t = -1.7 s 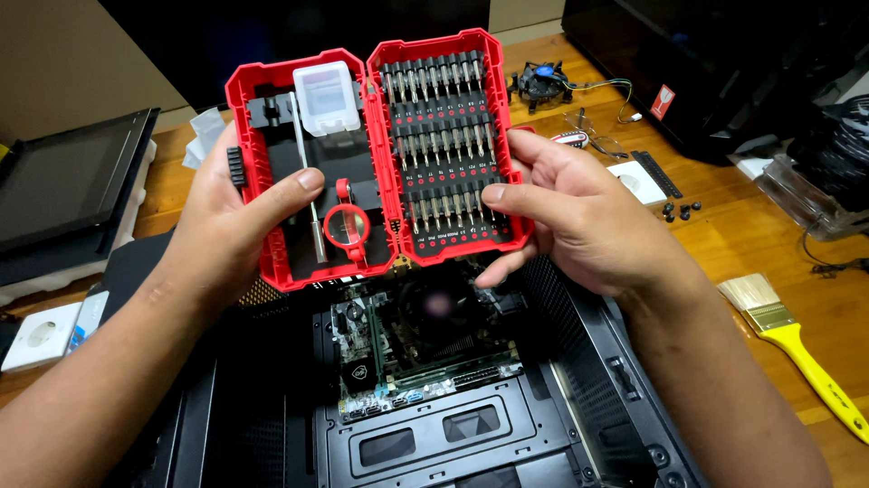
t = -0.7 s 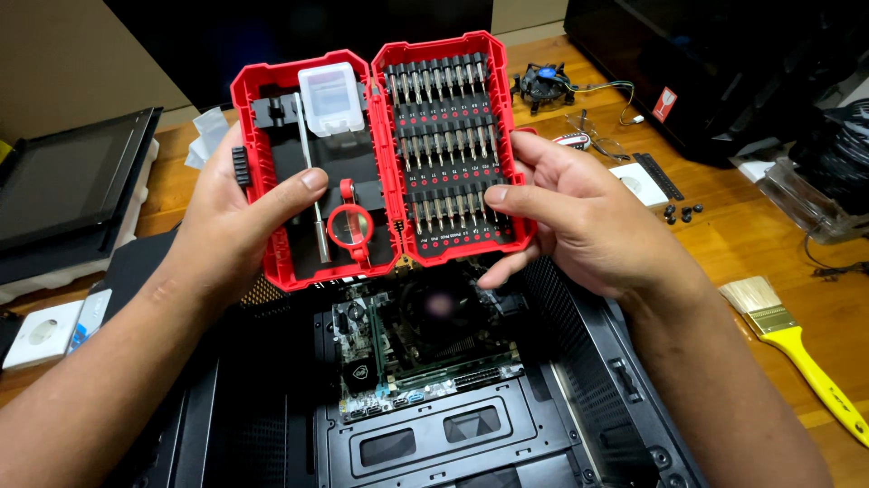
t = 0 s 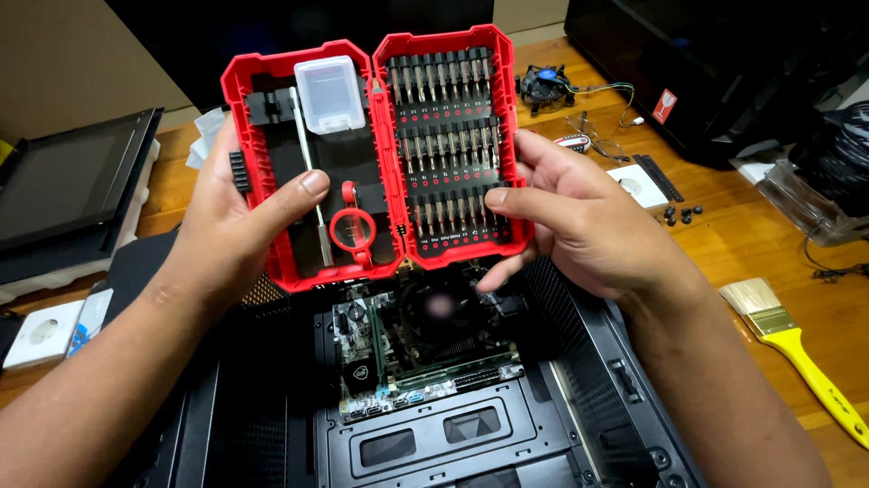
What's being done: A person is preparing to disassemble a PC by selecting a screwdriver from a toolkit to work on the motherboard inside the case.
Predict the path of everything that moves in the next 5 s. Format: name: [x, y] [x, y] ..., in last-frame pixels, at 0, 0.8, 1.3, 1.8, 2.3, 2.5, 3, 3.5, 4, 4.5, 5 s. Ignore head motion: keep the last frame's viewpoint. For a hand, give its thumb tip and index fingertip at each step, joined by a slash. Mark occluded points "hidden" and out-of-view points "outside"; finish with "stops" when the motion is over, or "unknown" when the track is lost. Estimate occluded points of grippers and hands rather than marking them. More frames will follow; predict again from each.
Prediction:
left hand: [321, 179]/[301, 108] [317, 176]/[312, 119] [318, 179]/[306, 116] [316, 176]/[303, 110] [317, 177]/[316, 121] [318, 180]/[320, 127] [319, 178]/[319, 123] [314, 179]/[304, 115] [314, 179]/[294, 112] stops
right hand: [487, 201]/[457, 144] [496, 179]/[455, 155] [499, 176]/[457, 149] [497, 182]/[460, 145] [498, 195]/[456, 153] [501, 198]/[457, 157] [504, 202]/[458, 146] [505, 204]/[454, 150] [506, 194]/[459, 148] [504, 194]/[455, 151] [498, 195]/[451, 163]

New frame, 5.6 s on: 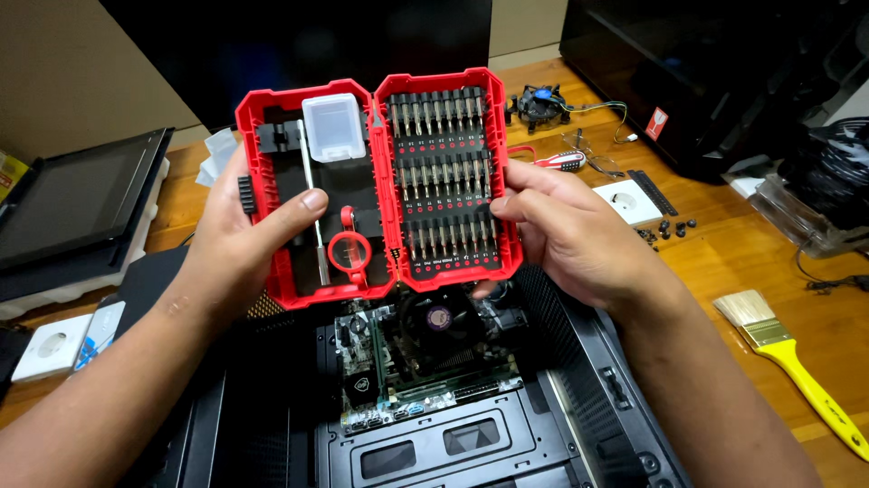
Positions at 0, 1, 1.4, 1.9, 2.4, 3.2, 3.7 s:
red and black screwdriver: hidden hidden hidden hidden hidden [636, 281] [648, 261]
left hand: [320, 196]/[309, 139] [322, 194]/[310, 136] [325, 188]/[308, 139] [324, 186]/[306, 139] [309, 173]/[313, 134] [296, 166]/[296, 132] [302, 171]/[299, 137]
right hand: [492, 210]/[444, 179] [439, 253]/[453, 249] [425, 255]/[446, 251] [433, 248]/[449, 245] [390, 209]/[402, 215] [671, 279]/[676, 280] [636, 273]/[650, 270]

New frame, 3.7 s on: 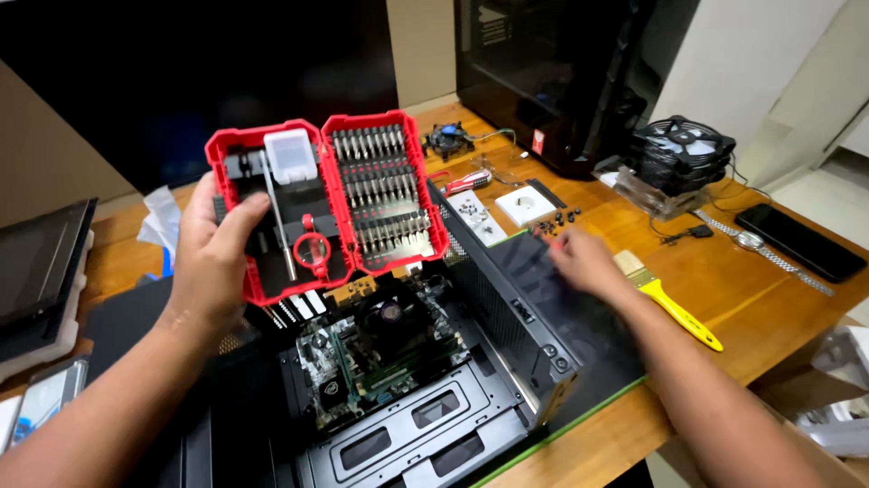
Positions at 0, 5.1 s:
left hand: [267, 191]/[260, 166] [245, 201]/[250, 177]

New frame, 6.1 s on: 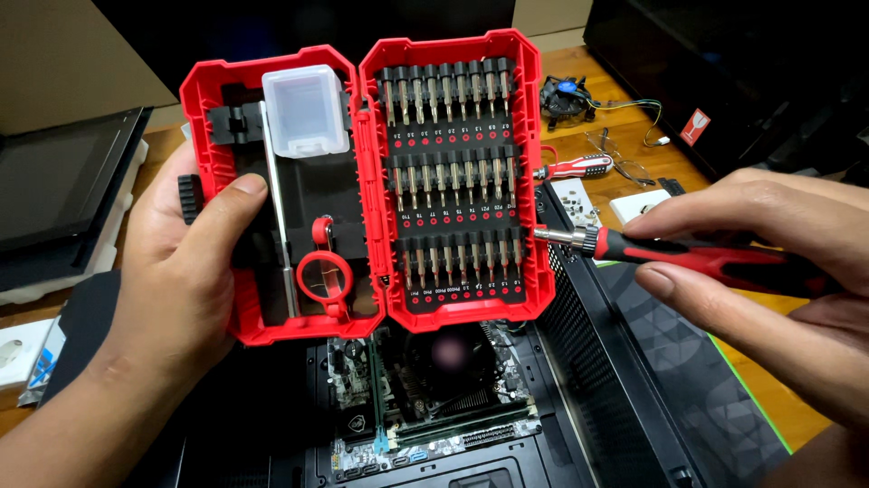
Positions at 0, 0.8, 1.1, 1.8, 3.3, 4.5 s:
red and black screwdriver: hidden [692, 256] [692, 257] [692, 257] [685, 257] [598, 416]
left hand: [255, 179]/[270, 131] [259, 179]/[270, 133] [262, 181]/[275, 137] [263, 181]/[274, 139] [266, 179]/[277, 138] [220, 183]/[232, 105]

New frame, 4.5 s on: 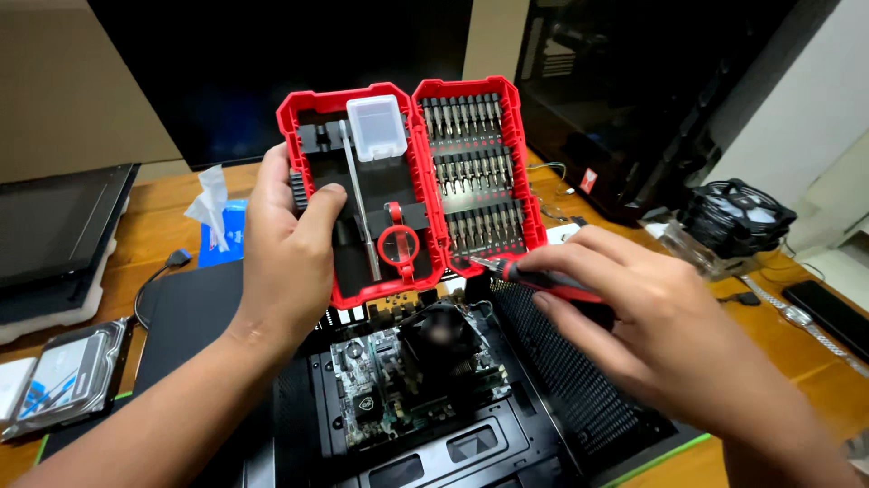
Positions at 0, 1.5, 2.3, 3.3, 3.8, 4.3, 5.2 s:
red screwdriver bit case: [414, 190] [408, 180] [415, 196] [399, 238] [424, 384] [474, 459] [518, 468]
red and black screwdriver: [554, 283] [513, 284] [490, 298] [499, 313] [655, 433] [736, 453] hidden
left hand: [333, 185]/[339, 144] [321, 183]/[321, 145] [335, 192]/[334, 162] [316, 239]/[319, 206] [338, 451]/[326, 392] outside/[361, 444] [428, 437]/[443, 392]
right hand: [539, 303]/[519, 274] [494, 293]/[478, 262] [479, 311]/[475, 283] [562, 334]/[535, 350] [581, 403]/[586, 463] [627, 442]/[644, 463] [628, 425]/[574, 378]

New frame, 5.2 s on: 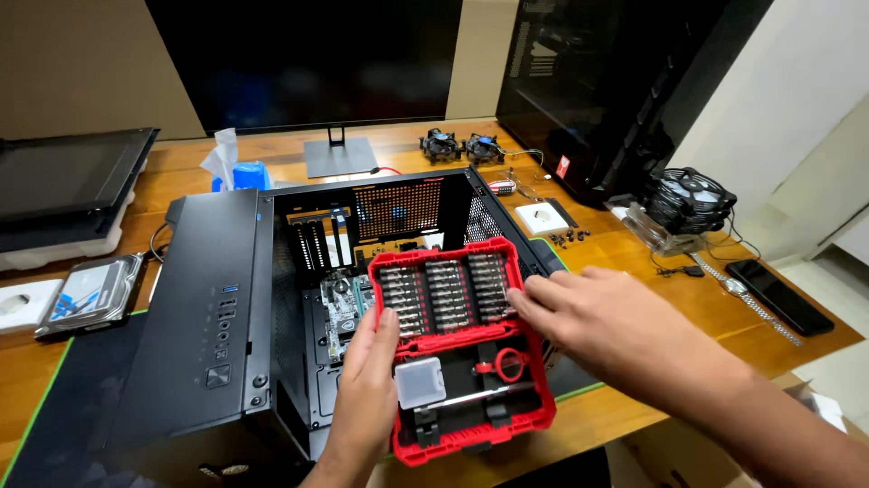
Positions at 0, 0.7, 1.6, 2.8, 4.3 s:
red screwdriver bit case: [462, 348] [456, 330] [448, 336] [448, 338] [459, 343]
left hand: [391, 313]/[408, 295] [382, 306]/[393, 281] [376, 315]/[374, 295] [381, 316]/[402, 284] [386, 322]/[379, 306]
right hand: [552, 324]/[512, 286] [538, 286]/[519, 274] [534, 293]/[532, 284] [532, 299]/[531, 295] [530, 300]/[516, 288]

